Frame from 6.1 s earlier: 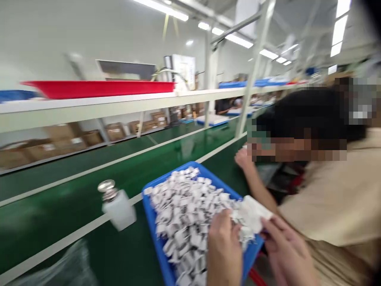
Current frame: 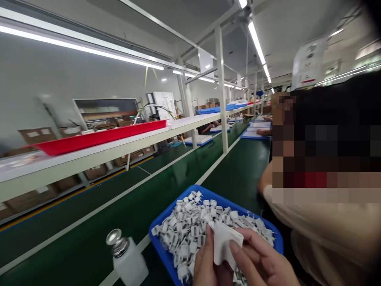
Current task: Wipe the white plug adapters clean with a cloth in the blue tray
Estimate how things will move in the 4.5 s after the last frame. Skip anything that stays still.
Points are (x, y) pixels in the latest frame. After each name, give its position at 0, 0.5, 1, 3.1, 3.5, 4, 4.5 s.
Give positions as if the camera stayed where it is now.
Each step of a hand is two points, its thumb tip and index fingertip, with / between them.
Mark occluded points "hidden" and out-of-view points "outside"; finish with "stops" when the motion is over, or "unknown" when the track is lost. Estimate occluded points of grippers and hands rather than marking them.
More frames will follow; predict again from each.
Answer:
white cloth: hidden hidden (227, 225) (182, 243) (190, 244) (189, 243) (188, 248)
translucent bottle with metal cap: (129, 261) (129, 261) (129, 261) (123, 264) (145, 239) (149, 239) (143, 237)
white plug adapter: (211, 227) (213, 228) (207, 220) hidden hidden hidden hidden
left hand: (209, 221)/(222, 227) (209, 231)/(212, 230) (215, 228)/(209, 220) (137, 252)/(109, 260) (148, 238)/(137, 224) (153, 244)/(171, 216) (149, 244)/(172, 218)

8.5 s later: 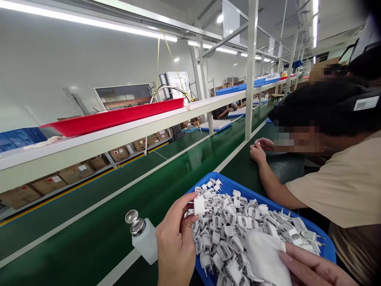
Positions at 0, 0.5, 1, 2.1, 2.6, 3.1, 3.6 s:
white cloth: hidden hidden (243, 229) (243, 224) (259, 237) stops
white plug adapter: (199, 206) (216, 214) (211, 213) (192, 202) (179, 206) hidden hidden
left hand: (188, 211)/(196, 196) (206, 223)/(211, 206) (209, 209)/(209, 206) (190, 208)/(190, 196) (181, 208)/(178, 201) (186, 212)/(186, 207) (198, 211)/(200, 197)

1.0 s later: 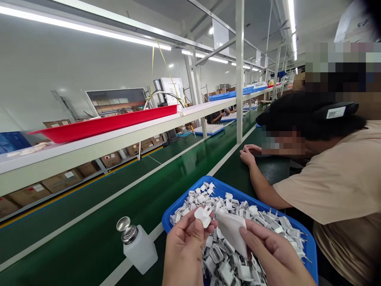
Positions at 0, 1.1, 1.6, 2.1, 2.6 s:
white cloth: (232, 230) (233, 225) (249, 238) stops
white plug adapter: (203, 216) (185, 207) (173, 212) hidden hidden
left hand: (200, 213)/(201, 209) (183, 212)/(183, 201) (175, 214)/(172, 206) (179, 218)/(180, 213) (191, 215)/(192, 202)
right hand: (231, 234)/(242, 248) (239, 223)/(236, 220) (257, 240)/(255, 231) unknown

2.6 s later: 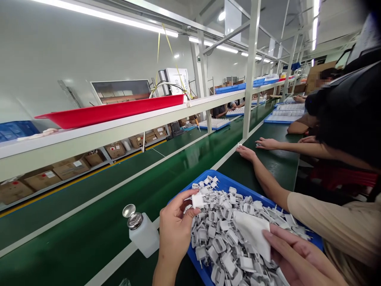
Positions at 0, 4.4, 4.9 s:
white cloth: (254, 233) hidden (242, 215)
white plug adapter: (198, 201) (201, 199) (223, 217)
left hand: (196, 205)/(197, 193) (199, 209)/(197, 203) (225, 213)/(229, 208)

